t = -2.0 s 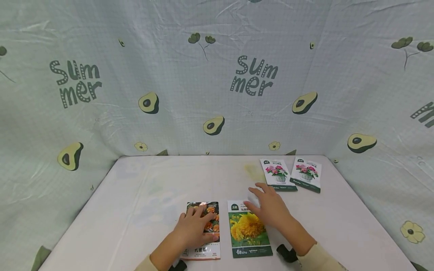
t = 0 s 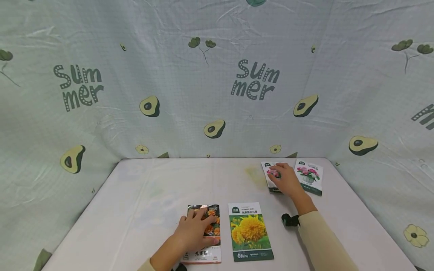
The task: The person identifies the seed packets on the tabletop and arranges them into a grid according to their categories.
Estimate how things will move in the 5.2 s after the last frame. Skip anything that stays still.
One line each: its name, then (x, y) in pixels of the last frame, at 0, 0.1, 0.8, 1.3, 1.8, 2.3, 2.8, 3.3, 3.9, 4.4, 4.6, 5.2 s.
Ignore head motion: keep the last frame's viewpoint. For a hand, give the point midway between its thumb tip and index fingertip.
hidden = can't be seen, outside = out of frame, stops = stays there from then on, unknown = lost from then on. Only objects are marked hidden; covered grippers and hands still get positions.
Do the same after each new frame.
pink flower seed packet: (279, 177) (279, 178) (279, 182) (278, 182) (278, 180) (277, 180) (277, 180) (275, 181) (271, 179) (269, 179) (267, 179) (265, 179)
right hand: (267, 172) (267, 172) (267, 177) (266, 176) (265, 174) (265, 175) (265, 175) (263, 176) (259, 174) (257, 174) stops

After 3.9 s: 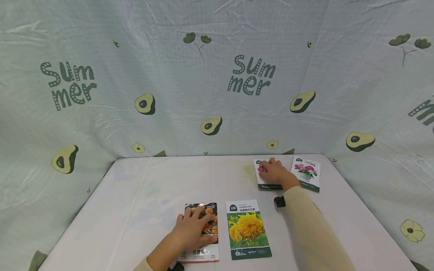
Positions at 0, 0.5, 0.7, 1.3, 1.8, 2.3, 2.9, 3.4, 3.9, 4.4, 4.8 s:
pink flower seed packet: (269, 174) (267, 174) (265, 174) (263, 174) (262, 174) (260, 174) (256, 173) (254, 174) (252, 174) (249, 173) (246, 174)
right hand: (257, 170) (255, 170) (253, 170) (251, 171) (250, 170) (248, 171) (245, 169) (243, 169) (241, 169) (237, 170) (235, 170)

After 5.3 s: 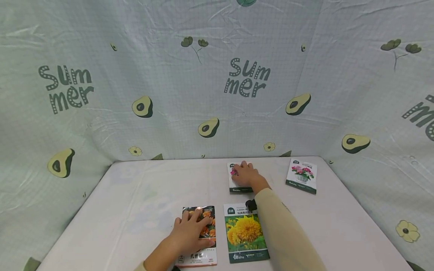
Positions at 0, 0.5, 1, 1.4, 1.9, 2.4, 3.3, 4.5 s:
pink flower seed packet: (241, 178) (239, 178) (236, 179) (234, 179) (232, 179) (230, 179) (225, 179) (218, 180)
right hand: (230, 173) (227, 174) (225, 174) (223, 174) (220, 174) (218, 174) (213, 175) (207, 175)

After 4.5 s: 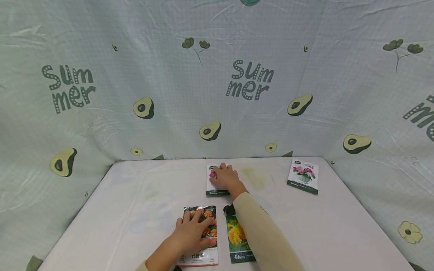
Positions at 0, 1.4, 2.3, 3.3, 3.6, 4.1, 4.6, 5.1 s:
pink flower seed packet: (220, 180) (215, 181) (212, 181) (208, 178) (207, 178) (205, 179) stops
right hand: (208, 175) (203, 175) (199, 176) (196, 173) (195, 173) (193, 174) stops

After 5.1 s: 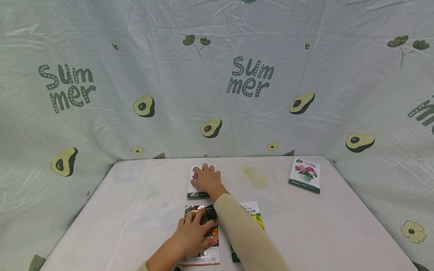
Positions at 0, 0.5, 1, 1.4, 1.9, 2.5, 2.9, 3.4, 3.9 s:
right hand: (191, 175) (189, 176) (190, 175) (189, 176) (191, 173) (205, 166) (220, 162) (243, 164) (266, 166)

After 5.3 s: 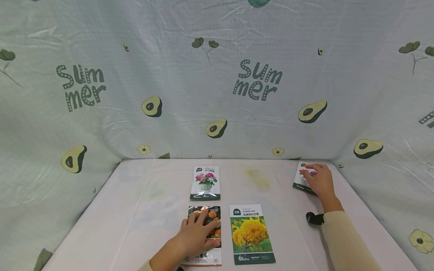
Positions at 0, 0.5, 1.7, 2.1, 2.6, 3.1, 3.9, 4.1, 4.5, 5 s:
pink flower seed packet: (311, 178) (311, 178) (312, 183) (311, 184) (311, 185) (311, 185) (310, 187) (309, 188) (307, 188) (305, 187)
right hand: (302, 169) (302, 170) (301, 175) (301, 177) (299, 177) (300, 179) (298, 179) (297, 179) (295, 180) (292, 180)

